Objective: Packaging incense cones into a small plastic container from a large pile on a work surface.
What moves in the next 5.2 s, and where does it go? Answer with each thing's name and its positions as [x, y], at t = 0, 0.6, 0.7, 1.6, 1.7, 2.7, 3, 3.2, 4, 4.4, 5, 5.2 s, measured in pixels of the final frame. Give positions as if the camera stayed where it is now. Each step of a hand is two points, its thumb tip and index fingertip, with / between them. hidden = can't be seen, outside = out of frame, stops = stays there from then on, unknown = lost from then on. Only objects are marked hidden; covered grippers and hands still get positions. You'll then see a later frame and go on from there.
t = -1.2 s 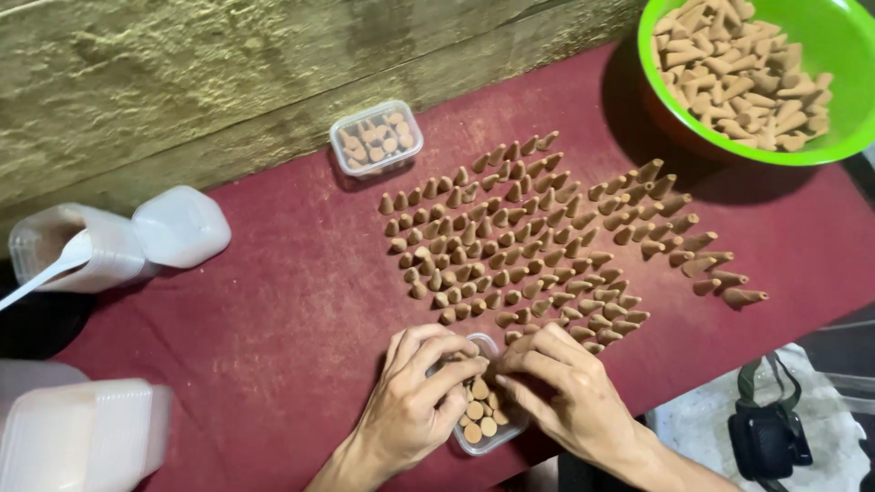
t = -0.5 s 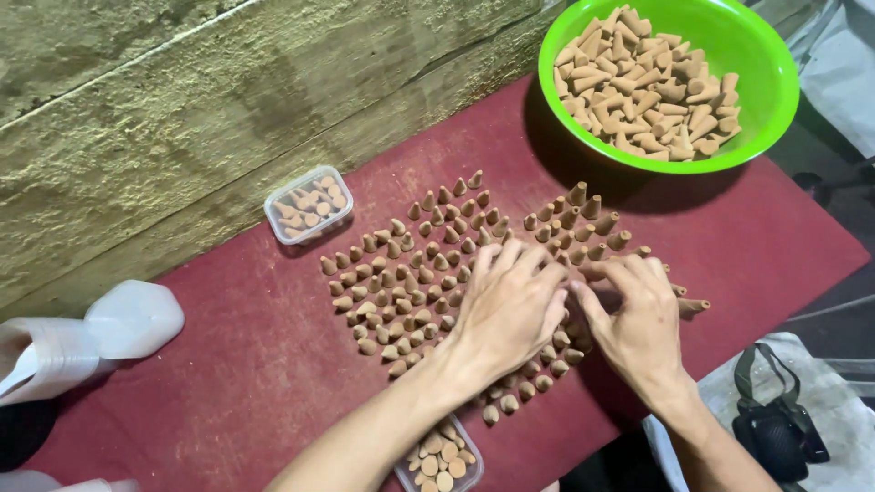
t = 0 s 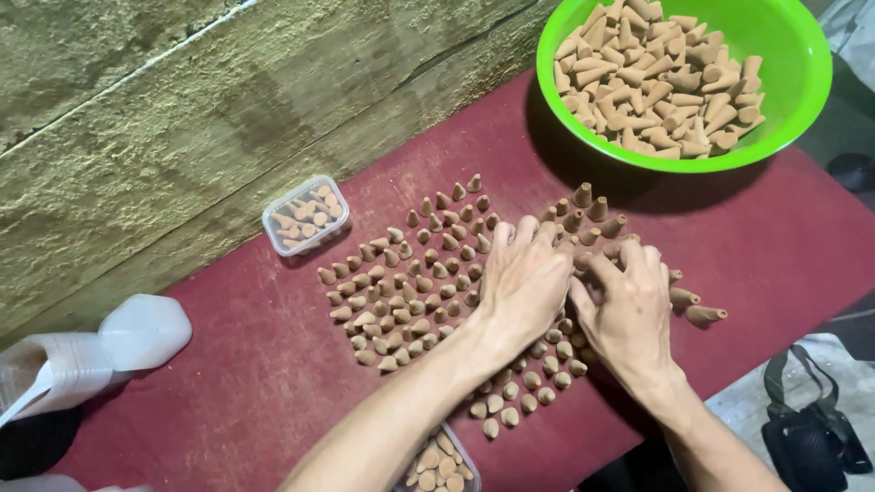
tan incense cone: hidden hidden [541, 292] [371, 469] [373, 459] [373, 465] [381, 467] [384, 466] [386, 456] stops
tan incense cone: hidden hidden [568, 295] [379, 455] [377, 459] [388, 464] [392, 467] [395, 456] [410, 440] stops
left hand: [550, 265]/[560, 258] [564, 281]/[553, 275] [554, 292]/[543, 293] [371, 470]/[376, 464] [371, 460]/[378, 451] [363, 456]/[376, 452] [372, 463]/[382, 454] [368, 464]/[379, 455] [374, 467]/[383, 457] [379, 467]/[384, 456] [393, 471]/[393, 437] [392, 466]/[390, 441]
right hand: [571, 277]/[586, 262] [571, 289]/[582, 275] [562, 298]/[568, 284] [398, 489]/[383, 462] [385, 486]/[377, 454] [390, 476]/[380, 452] [393, 481]/[386, 448] [413, 465]/[401, 437] [429, 462]/[414, 438] [431, 465]/[417, 439] [427, 440]/[410, 411] [427, 443]/[414, 414]

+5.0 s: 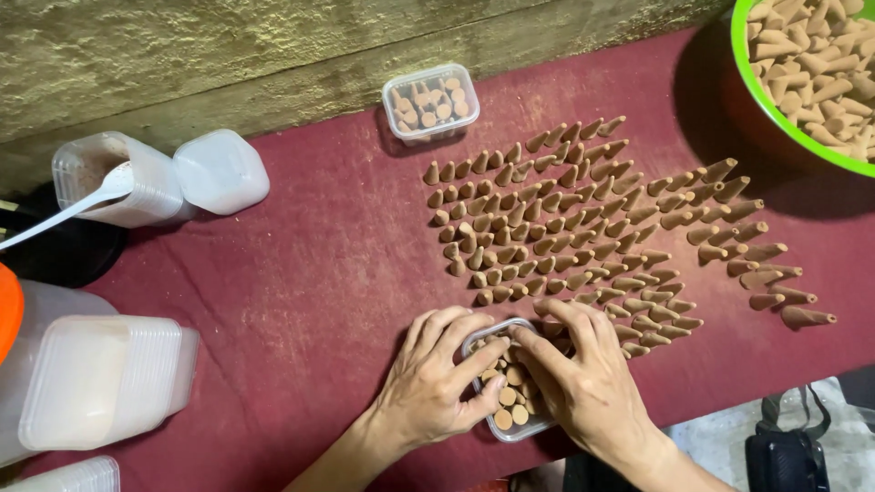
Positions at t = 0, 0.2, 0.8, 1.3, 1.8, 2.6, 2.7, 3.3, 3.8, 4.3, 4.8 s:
tan incense cone: [511, 354] [510, 352] [510, 354] [527, 367] [527, 365] [526, 365] [526, 364] [525, 366] [527, 375] [528, 377] [523, 382]
left hand: [501, 374]/[506, 343] [502, 370]/[502, 346] [488, 353]/[493, 338] [520, 391]/[514, 370] [523, 396]/[516, 365] [523, 395]/[516, 360] [523, 394]/[517, 362] [521, 392]/[517, 362] [525, 425]/[501, 352] [491, 376]/[476, 337] [468, 350]/[472, 336]
right hand: [527, 356]/[519, 325] [528, 359]/[524, 329] [529, 365]/[531, 330] [535, 404]/[546, 378] [535, 403]/[539, 373] [534, 389]/[531, 358] [536, 394]/[529, 361] [533, 419]/[529, 362] [542, 397]/[538, 363] [535, 394]/[548, 371] [534, 404]/[538, 391]

